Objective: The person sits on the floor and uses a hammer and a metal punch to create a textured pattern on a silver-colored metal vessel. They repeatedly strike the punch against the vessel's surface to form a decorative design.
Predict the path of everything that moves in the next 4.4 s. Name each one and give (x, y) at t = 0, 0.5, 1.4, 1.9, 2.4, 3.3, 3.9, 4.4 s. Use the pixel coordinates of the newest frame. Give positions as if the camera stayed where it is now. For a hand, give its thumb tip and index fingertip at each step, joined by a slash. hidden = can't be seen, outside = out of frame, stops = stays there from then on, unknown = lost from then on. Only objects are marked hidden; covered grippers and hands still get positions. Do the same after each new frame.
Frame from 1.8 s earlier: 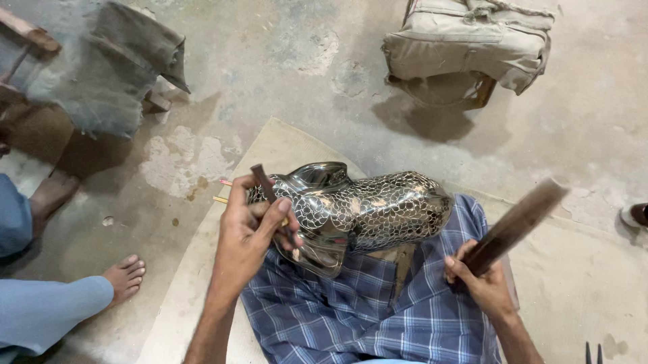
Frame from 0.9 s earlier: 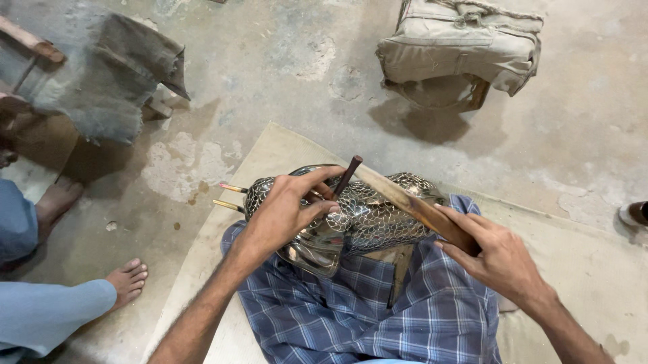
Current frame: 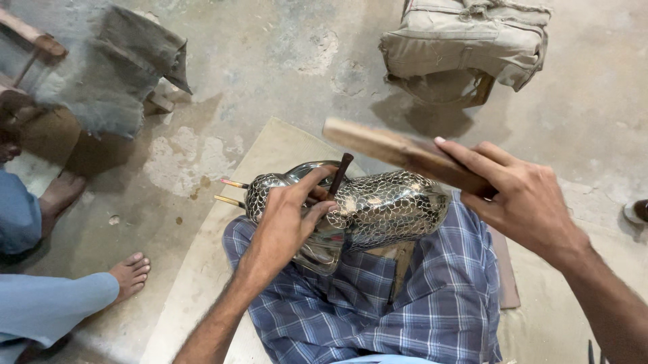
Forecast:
dark metal punch: (338, 177) (321, 182) (318, 187) (332, 183) (339, 186) (376, 233) (327, 191) (337, 196)
wooden mallet stick: (410, 157) (386, 127) (382, 142) (400, 155) (409, 167) (479, 274) (413, 230) (408, 161)
left hand: (336, 203)/(335, 167) (324, 206)/(317, 172) (325, 211)/(315, 177) (333, 209)/(328, 171) (333, 213)/(335, 176) (352, 242)/(387, 222) (333, 216)/(324, 180) (335, 221)/(333, 186)
right hand: (462, 195)/(447, 141) (435, 189)/(423, 122) (442, 188)/(420, 126) (450, 195)/(435, 142) (458, 201)/(446, 149) (443, 292)/(472, 267) (440, 273)/(434, 225) (457, 216)/(448, 158)

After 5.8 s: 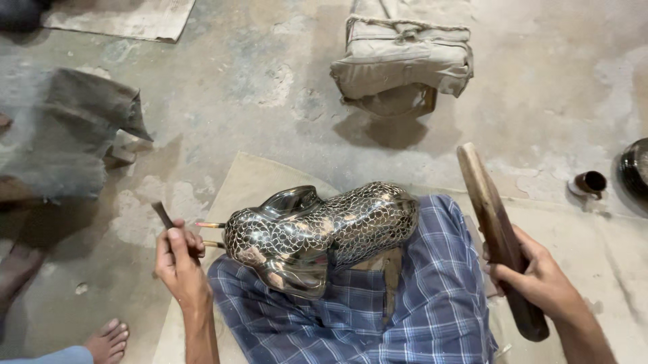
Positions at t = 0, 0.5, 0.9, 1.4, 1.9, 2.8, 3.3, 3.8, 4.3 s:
patterned metal elephant figure: (319, 235) (299, 246) (307, 246) (314, 260) (331, 272) (445, 231) (573, 342) stops
dark metal punch: (170, 226) (187, 248) (195, 238) (205, 236) (195, 235) (281, 147) (204, 158) (199, 217) (148, 231)
wooden mallet stick: (502, 243) (480, 185) (450, 225) (506, 262) (458, 251) (563, 227) outside outside (597, 303)
left hand: (175, 232)/(185, 230) (191, 244)/(209, 245) (200, 235)/(217, 237) (207, 237)/(222, 241) (213, 240)/(204, 231) (287, 149)/(292, 142) (204, 171)/(211, 178) (194, 229)/(198, 232) (163, 228)/(148, 224)
right hand: (490, 270)/(487, 222) (475, 214)/(479, 189) (454, 244)/(463, 222) (490, 275)/(497, 247) (440, 282)/(434, 254) (530, 250)/(528, 224) (621, 301)/(613, 275) outside (547, 315)/(549, 300)

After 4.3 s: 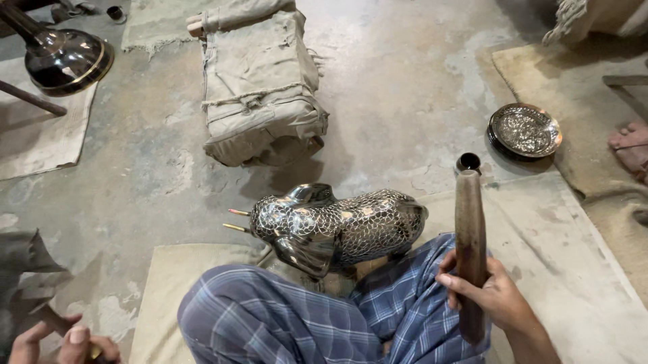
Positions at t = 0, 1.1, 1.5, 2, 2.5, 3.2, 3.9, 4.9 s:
dark metal punch: (63, 327) (250, 199) (248, 208) (287, 209) (341, 213) (353, 218) (371, 229) (348, 205)
wooden mallet stick: (470, 255) (444, 237) (435, 231) (458, 270) (427, 240) (410, 214) (449, 235) (410, 227)
left hand: (81, 318)/(63, 319) (257, 201)/(262, 213) (253, 209)/(259, 215) (292, 216)/(291, 203) (339, 234)/(342, 203) (343, 238)/(355, 211) (351, 243)/(370, 221) (341, 227)/(348, 197)
right hand: (443, 278)/(443, 266) (430, 251)/(438, 216) (420, 242)/(432, 211) (423, 286)/(427, 274) (412, 280)/(418, 253) (439, 257)/(435, 218) (429, 277)/(434, 255) (425, 268)/(429, 232)

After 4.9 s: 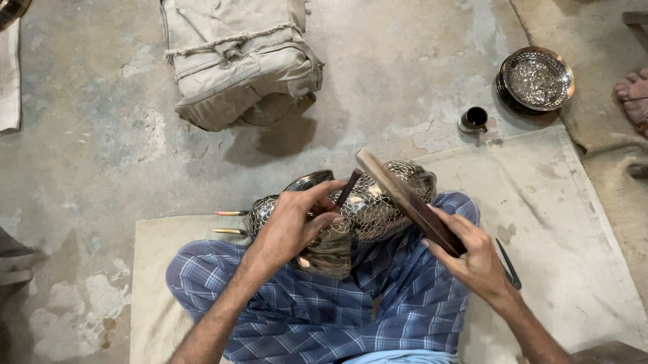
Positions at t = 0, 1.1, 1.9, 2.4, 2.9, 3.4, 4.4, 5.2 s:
dark metal punch: (345, 191) (338, 192) (323, 199) (335, 198) (362, 207) (354, 220) (371, 218) (360, 208)
wooden mallet stick: (412, 203) (392, 172) (361, 153) (394, 147) (430, 186) (427, 214) (438, 239) (422, 205)
left hand: (339, 217)/(345, 182) (336, 221)/(336, 186) (324, 221)/(319, 191) (331, 221)/(333, 193) (345, 230)/(359, 202) (343, 236)/(367, 210) (347, 234)/(370, 209) (347, 228)/(361, 196)
right hand: (427, 247)/(432, 208) (434, 207)/(416, 152) (419, 192)/(395, 143) (429, 203)/(410, 151) (433, 234)/(443, 188) (427, 261)/(444, 223) (415, 275)/(429, 261) (453, 239)/(455, 196)

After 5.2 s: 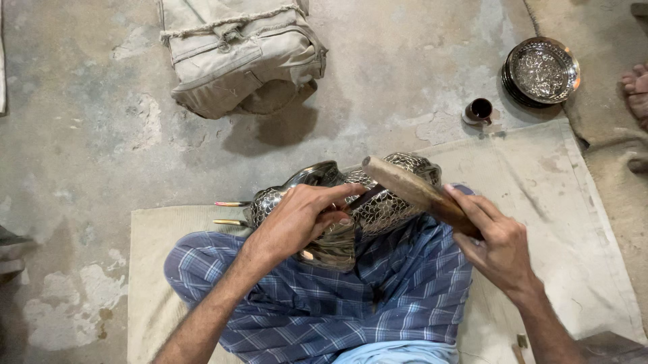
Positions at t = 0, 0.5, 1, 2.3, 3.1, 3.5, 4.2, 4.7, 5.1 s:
dark metal punch: (363, 198) (362, 194) (359, 194) (328, 200) (342, 200) (360, 204) (357, 212) (370, 205) (370, 205)
wooden mallet stick: (425, 196) (424, 177) (439, 164) (420, 175) (429, 150) (417, 192) (436, 232) (456, 198) (425, 201)
left hand: (350, 219)/(365, 186) (348, 218)/(358, 183) (347, 219)/(357, 187) (331, 220)/(324, 192) (334, 224)/(337, 194) (344, 225)/(357, 196) (342, 225)/(369, 201) (348, 226)/(369, 199) (348, 224)/(369, 198)
right hand: (455, 231)/(460, 188) (447, 217)/(447, 173) (449, 211)/(449, 163) (442, 194)/(419, 144) (448, 210)/(442, 159) (444, 224)/(445, 194) (422, 260)/(433, 241) (441, 241)/(456, 205) (444, 237)/(458, 196)

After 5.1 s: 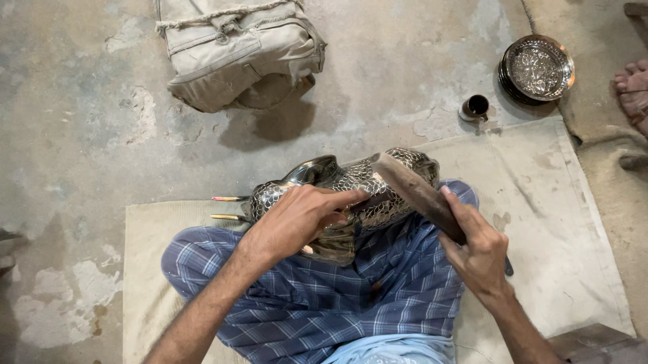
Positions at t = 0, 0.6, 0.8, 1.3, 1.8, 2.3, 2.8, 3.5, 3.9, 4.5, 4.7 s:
dark metal punch: (367, 202) (364, 202) (359, 197) (325, 193) (345, 195) (355, 218) (360, 211) (358, 211) (350, 196) (341, 184) (346, 180)
wooden mallet stick: (421, 198) (417, 198) (435, 181) (407, 153) (408, 169) (423, 220) (416, 221) (416, 214) (432, 212) (416, 205) (409, 203)
left hand: (344, 221)/(366, 195) (340, 220)/(358, 191) (337, 220)/(353, 189) (322, 215)/(319, 183) (333, 218)/(339, 186) (334, 228)/(367, 206) (342, 227)/(364, 203) (331, 225)/(358, 198) (340, 216)/(350, 182) (341, 206)/(342, 171) (340, 205)/(345, 172)
right hand: (439, 233)/(454, 193) (439, 230)/(449, 186) (437, 216)/(447, 175) (445, 190)/(436, 137) (442, 205)/(438, 158) (438, 241)/(442, 221) (435, 257)/(436, 217) (435, 245)/(440, 210) (428, 249)/(439, 211) (426, 246)/(435, 204) (426, 242)/(429, 201)

